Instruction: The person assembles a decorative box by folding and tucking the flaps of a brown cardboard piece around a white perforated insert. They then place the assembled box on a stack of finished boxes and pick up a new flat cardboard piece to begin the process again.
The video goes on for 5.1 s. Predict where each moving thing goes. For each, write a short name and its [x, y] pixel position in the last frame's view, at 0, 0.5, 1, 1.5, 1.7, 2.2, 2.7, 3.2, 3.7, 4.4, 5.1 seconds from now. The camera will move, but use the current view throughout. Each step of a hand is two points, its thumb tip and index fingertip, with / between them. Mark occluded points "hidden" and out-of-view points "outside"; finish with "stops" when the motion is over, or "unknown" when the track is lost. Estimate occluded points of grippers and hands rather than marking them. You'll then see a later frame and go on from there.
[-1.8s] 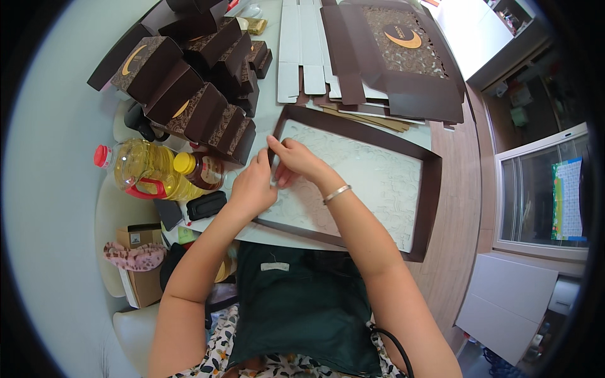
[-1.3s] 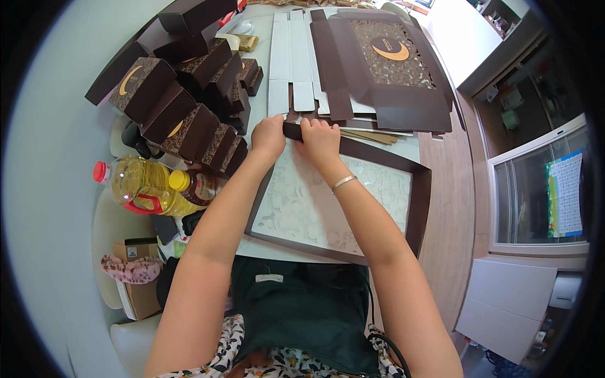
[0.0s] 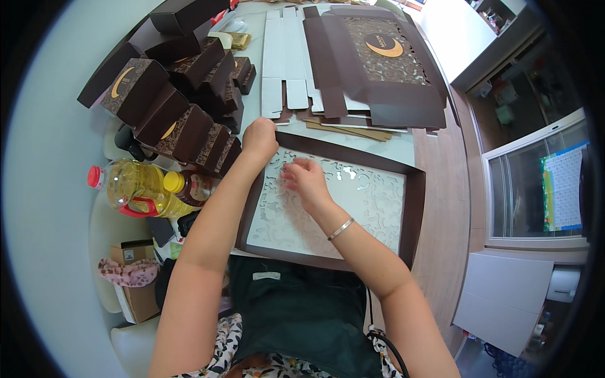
brown box lid with cut-out pattern: [331, 200] [343, 201] [347, 205] [346, 206] [347, 206] [346, 207] [346, 207] [344, 201] [347, 199] [341, 205] [355, 166]
left hand: [268, 142]/[274, 132] [280, 132]/[288, 125] [283, 136]/[295, 127] [281, 140]/[287, 135] [283, 140]/[288, 137] [278, 141]/[284, 139] [280, 142]/[282, 142] [281, 138]/[281, 126] [271, 152]/[269, 145] [276, 151]/[280, 142] [316, 69]/[329, 46]
right hand: [291, 163]/[293, 157] [300, 158]/[305, 149] [314, 143]/[313, 137] [305, 147]/[308, 141] [304, 148]/[306, 143] [303, 155]/[299, 149] [312, 145]/[299, 143] [328, 129]/[303, 139] [308, 132]/[289, 143] [417, 182]/[428, 176] [424, 226]/[422, 221]

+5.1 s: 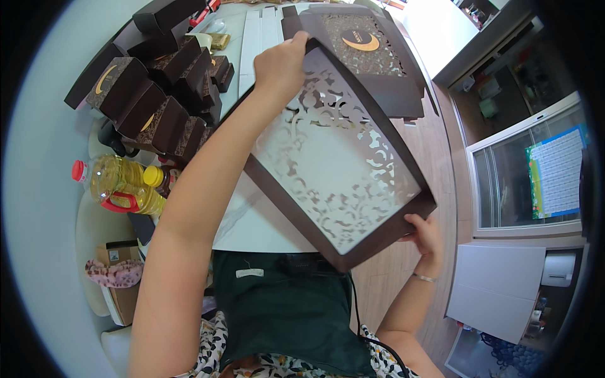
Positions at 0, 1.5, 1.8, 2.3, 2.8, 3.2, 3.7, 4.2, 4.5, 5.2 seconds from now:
brown box lid with cut-out pattern: [331, 156] [335, 143] [339, 152] [336, 158] [335, 158] [340, 150] [349, 148] [351, 154] [354, 155] [357, 178]
left hand: [290, 63]/[303, 40] [245, 160]/[248, 157] [245, 150]/[244, 143] [245, 142]/[242, 139] [245, 148]/[241, 141] [248, 140]/[244, 136] [253, 141]/[252, 136] [269, 147]/[261, 139] [275, 149]/[266, 140] [264, 145]/[266, 139]
right hand: [406, 215]/[403, 210] [260, 190]/[260, 179] [251, 177]/[257, 176] [271, 138]/[268, 139] [279, 139]/[273, 137] [280, 141]/[275, 136] [278, 137]/[278, 135] [274, 145]/[280, 143] [275, 143]/[286, 141] [276, 140]/[280, 145]

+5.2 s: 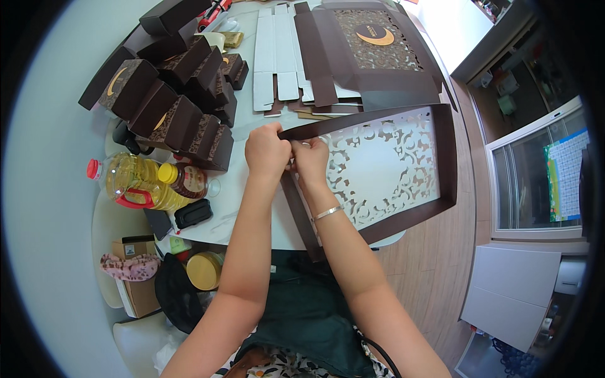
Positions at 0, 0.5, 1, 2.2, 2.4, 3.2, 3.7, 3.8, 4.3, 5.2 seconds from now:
brown box lid with cut-out pattern: [372, 175] [365, 178] [351, 176] [347, 182] [347, 183] [338, 158] [339, 168] [341, 171] [342, 173] [87, 6]
left hand: [278, 142]/[279, 136] [275, 142]/[279, 131] [269, 124]/[269, 113] [271, 210]/[266, 197] [266, 208]/[264, 195] [247, 179]/[245, 169] [251, 181]/[248, 173] [252, 182]/[249, 175] [255, 188]/[255, 174] unknown
right hand: [289, 137]/[294, 142] [291, 126]/[283, 139] [276, 177]/[280, 175] [280, 233]/[280, 229] [280, 235]/[276, 228] [308, 222]/[306, 216] [345, 228]/[344, 226] [349, 233]/[347, 231] [358, 239]/[355, 237] unknown

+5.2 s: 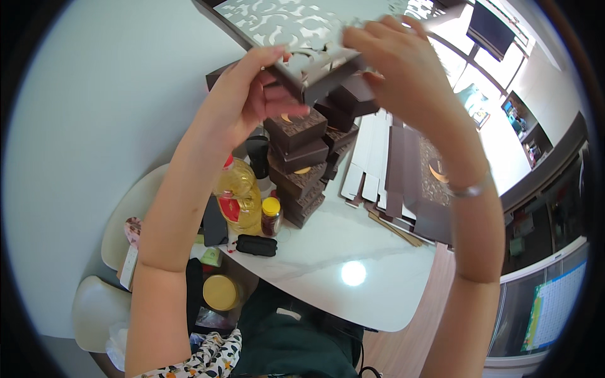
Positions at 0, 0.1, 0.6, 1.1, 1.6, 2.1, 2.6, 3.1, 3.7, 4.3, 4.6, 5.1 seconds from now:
brown box lid with cut-out pattern: [317, 24] [267, 18] [256, 57] [256, 62] [264, 58] stops
flat brown-and-white cardboard blank with cut-out pattern: [430, 178] [430, 178] [430, 178] [430, 178] [430, 178] [430, 178] [438, 190] [499, 158] [430, 189] [401, 201] [405, 196] [417, 204]
left hand: [276, 49]/[292, 59] [264, 28]/[274, 39] [267, 52]/[271, 64] [265, 51]/[266, 74] [439, 98]/[437, 89] [382, 215]/[383, 206] [402, 236]/[400, 228] [511, 141]/[493, 118] [429, 136]/[441, 142] [361, 219]/[382, 206] [418, 243]/[417, 193] [399, 264]/[411, 229]
right hand: [371, 66]/[349, 43] [307, 53]/[287, 33] [279, 79]/[279, 62] [275, 83]/[279, 55] [439, 105]/[444, 93] [436, 246]/[430, 247] [457, 240]/[454, 238] [528, 161]/[529, 148] [436, 250]/[438, 249] [380, 271]/[389, 280] [395, 273]/[398, 281] [361, 321]/[377, 316]

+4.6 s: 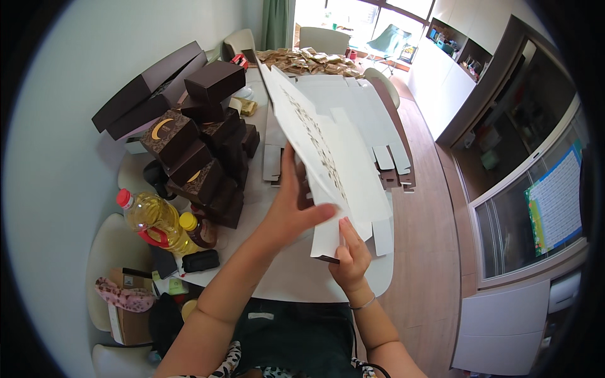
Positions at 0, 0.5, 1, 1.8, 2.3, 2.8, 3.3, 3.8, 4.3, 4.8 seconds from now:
flat brown-and-white cardboard blank with cut-out pattern: [321, 156] [335, 159] [346, 169] [344, 161] [347, 154] stops
black smartphone: [162, 262] [162, 262] [162, 262] [162, 262] [162, 262] [162, 262] [164, 269] [140, 271] [77, 252] [57, 127]
left hand: [330, 205]/[313, 149] [323, 234]/[323, 191] [322, 249]/[318, 213] [296, 206]/[286, 187] [239, 271]/[243, 261] [196, 282]/[193, 266] [164, 260]/[152, 260] [137, 272]/[141, 272] [68, 265]/[74, 240] [48, 131]/[63, 112]
right hand: [339, 241]/[344, 249] [320, 305]/[334, 295] [403, 248]/[420, 243] [326, 241]/[353, 197] [323, 228]/[313, 215] [324, 226]/[316, 216] stops

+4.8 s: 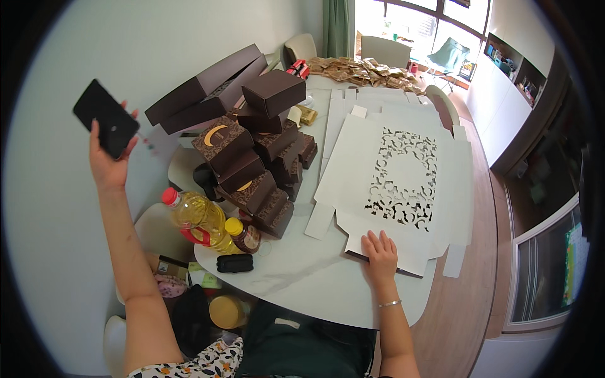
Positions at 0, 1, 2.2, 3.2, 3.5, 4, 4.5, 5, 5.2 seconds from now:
flat brown-and-white cardboard blank with cut-out pattern: [404, 176] [404, 176] [404, 176] [404, 176] [404, 176] [404, 176] [406, 196] stops
black smartphone: [106, 118] [142, 93] [83, 177] [198, 265] [203, 265] stops
left hand: [95, 121]/[113, 104] [131, 98]/[151, 81] [77, 183]/[89, 168] [193, 258]/[192, 261] [197, 257]/[195, 261] [236, 285]/[227, 289] [332, 221]/[329, 218] [329, 214]/[346, 218] [328, 209]/[344, 212]
right hand: [372, 250]/[367, 237] [371, 250]/[366, 237] [368, 250]/[364, 240] [368, 250]/[364, 240] [370, 259]/[367, 251] [383, 268]/[381, 265] [396, 298]/[393, 296] [367, 286]/[374, 268] [344, 254]/[355, 232]

